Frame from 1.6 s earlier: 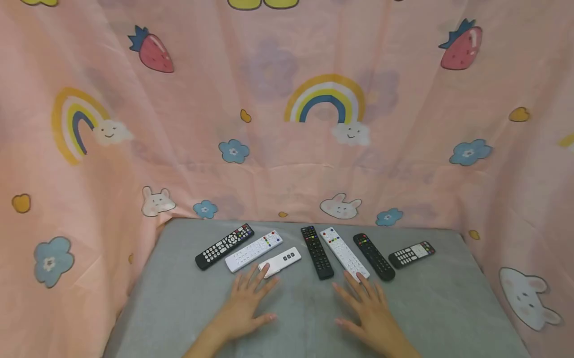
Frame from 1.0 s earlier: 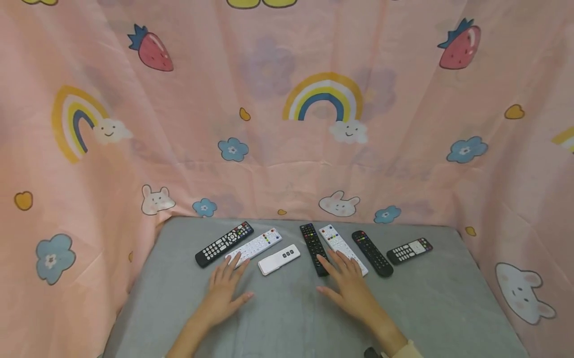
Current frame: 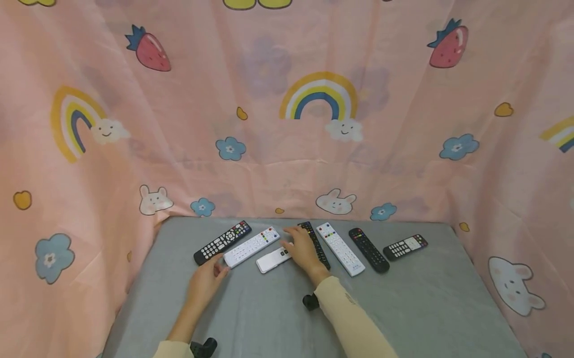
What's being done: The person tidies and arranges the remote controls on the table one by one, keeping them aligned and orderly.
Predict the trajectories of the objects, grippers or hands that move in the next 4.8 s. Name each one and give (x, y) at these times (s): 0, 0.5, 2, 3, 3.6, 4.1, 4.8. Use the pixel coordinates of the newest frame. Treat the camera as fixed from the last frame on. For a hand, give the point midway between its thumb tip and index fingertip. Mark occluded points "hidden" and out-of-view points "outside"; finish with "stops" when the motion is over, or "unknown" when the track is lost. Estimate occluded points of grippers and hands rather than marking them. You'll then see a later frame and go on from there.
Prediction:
long white remote with colored buttons: (252, 247) (252, 247) (250, 248) (251, 247) (249, 255) (249, 260) (251, 264)
left hand: (237, 260) (236, 259) (235, 258) (235, 262) (237, 275) (239, 282) (245, 289)
right hand: (291, 235) (286, 236) (284, 236) (284, 230) (279, 234) stops

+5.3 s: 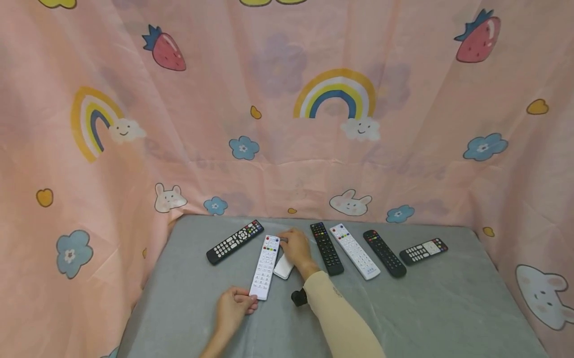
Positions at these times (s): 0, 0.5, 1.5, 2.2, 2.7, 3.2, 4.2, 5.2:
left hand: (262, 294) (264, 296) (265, 299) (263, 295) (266, 283) (282, 272) (289, 272) (290, 273)
right hand: (288, 238) (286, 238) (281, 240) (288, 233) (300, 228) (306, 234) (306, 240) (307, 240)

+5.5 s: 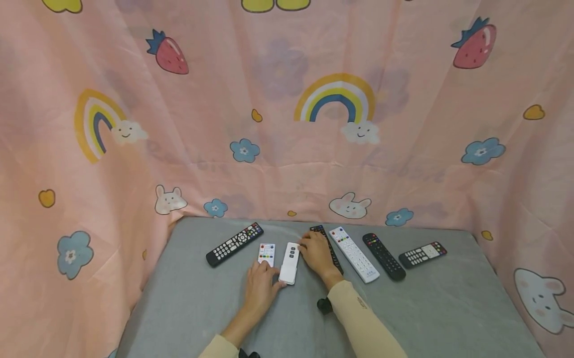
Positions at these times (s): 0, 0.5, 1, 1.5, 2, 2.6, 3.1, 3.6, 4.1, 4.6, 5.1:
small white remote: (290, 264) (288, 268) (287, 276) (288, 279) stops
left hand: (291, 277) (292, 284) (291, 293) (291, 297) (291, 298) (291, 298) (291, 298) (286, 289) (269, 280) (255, 277) (235, 268)
right hand: (306, 243) (300, 246) (300, 253) (300, 256) (301, 257) (300, 256) (300, 256) (299, 255) (299, 254) (297, 250) (292, 243)

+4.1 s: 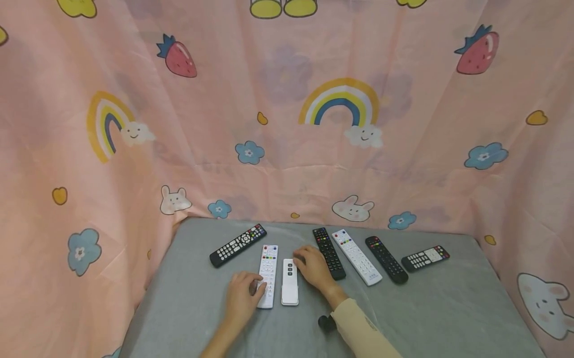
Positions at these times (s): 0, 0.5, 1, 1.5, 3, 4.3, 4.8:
left hand: (272, 281) (258, 278) (239, 268) (221, 259) (218, 257) stops
right hand: (302, 255) (299, 252) (295, 245) (290, 241) (274, 236) (274, 232) (275, 226)

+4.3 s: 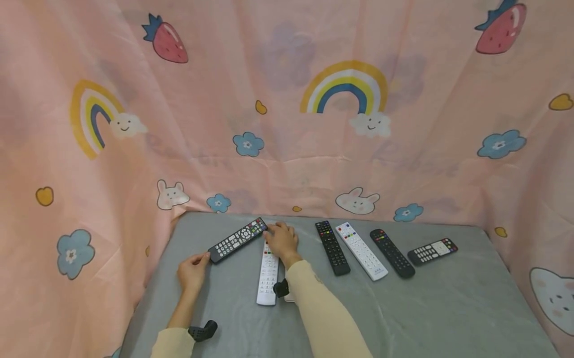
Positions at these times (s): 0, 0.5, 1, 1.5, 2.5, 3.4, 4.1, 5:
long black remote with white buttons: (239, 240) (238, 236) (241, 243) (241, 249) (241, 257) (246, 267) stops
left hand: (217, 253) (217, 250) (222, 259) (226, 269) (230, 280) (241, 297) (245, 301) (246, 299)
right hand: (275, 227) (277, 221) (278, 224) (275, 225) (271, 228) (269, 235) (268, 238) (268, 240)

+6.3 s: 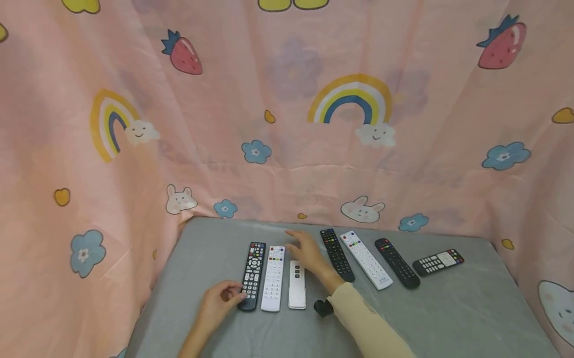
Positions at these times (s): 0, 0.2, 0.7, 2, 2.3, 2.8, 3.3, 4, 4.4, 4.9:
left hand: (253, 290) (262, 288) (291, 285) (341, 283) (344, 287) (348, 283) (348, 282) (347, 284) (344, 284) (339, 286)
right hand: (295, 237) (305, 236) (332, 231) (341, 230) stops

